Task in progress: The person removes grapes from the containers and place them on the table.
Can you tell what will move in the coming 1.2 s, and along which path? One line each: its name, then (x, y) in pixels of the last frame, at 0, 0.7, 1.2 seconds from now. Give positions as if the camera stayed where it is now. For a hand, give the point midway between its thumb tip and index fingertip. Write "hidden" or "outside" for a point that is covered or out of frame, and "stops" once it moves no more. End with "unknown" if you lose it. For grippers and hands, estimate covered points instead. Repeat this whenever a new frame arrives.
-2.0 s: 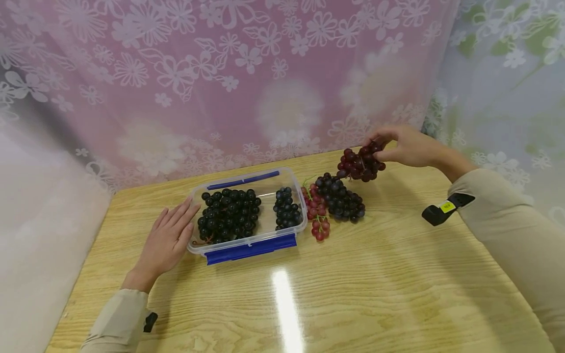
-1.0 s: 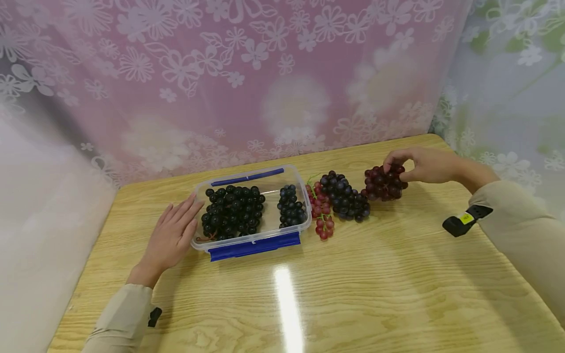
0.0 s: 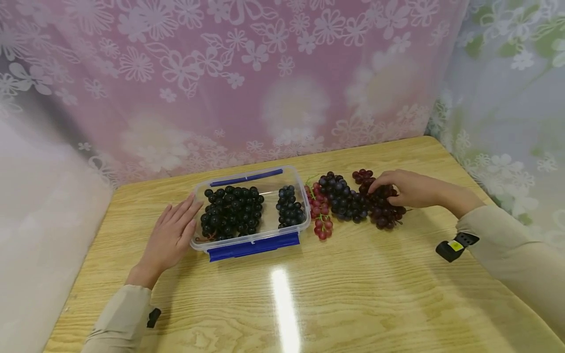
right hand: (383, 196) (371, 183) (339, 178)

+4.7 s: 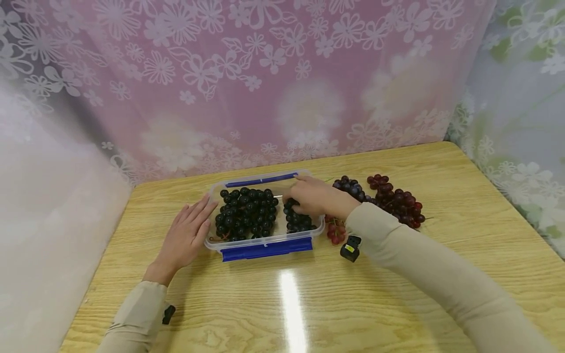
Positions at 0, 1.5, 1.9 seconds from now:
small blue-black grape bunch: (298, 217) (320, 176) (352, 170)
right hand: (293, 206) (330, 162) (364, 153)

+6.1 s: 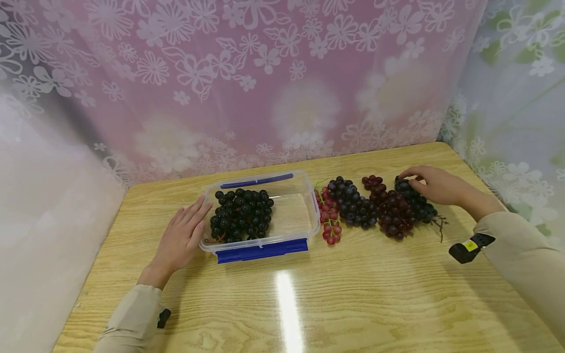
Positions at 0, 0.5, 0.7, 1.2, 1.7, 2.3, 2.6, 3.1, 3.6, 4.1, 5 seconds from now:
right hand: (406, 179) (395, 173) (384, 171) (362, 168) (329, 170) (303, 175) (292, 179) (268, 190) (249, 202) (243, 208) (245, 207)

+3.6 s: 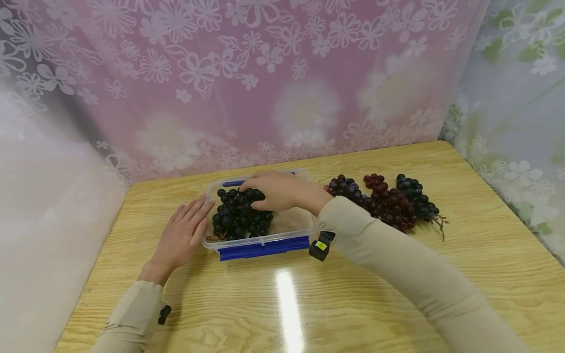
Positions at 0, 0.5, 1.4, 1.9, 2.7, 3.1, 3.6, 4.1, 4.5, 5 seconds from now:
large black grape bunch: (242, 214) (240, 215) (240, 216) (240, 216) (244, 216) (248, 217) (252, 211) (254, 204) (264, 188) (281, 160)
right hand: (252, 200) (245, 206) (248, 205) (249, 207) (251, 205) (249, 201) (252, 193) (255, 182) (261, 163) (285, 123)

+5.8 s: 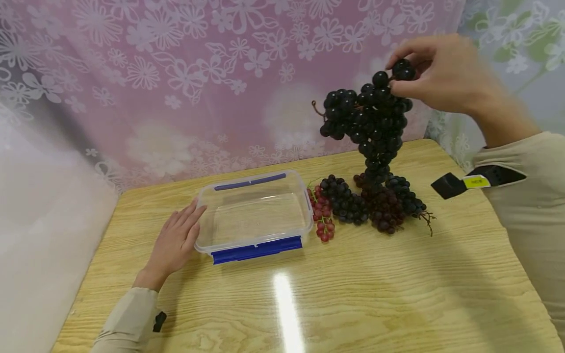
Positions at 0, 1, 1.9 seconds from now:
large black grape bunch: (372, 120) (444, 173) (429, 176)
right hand: (394, 79) (461, 136) (428, 167)

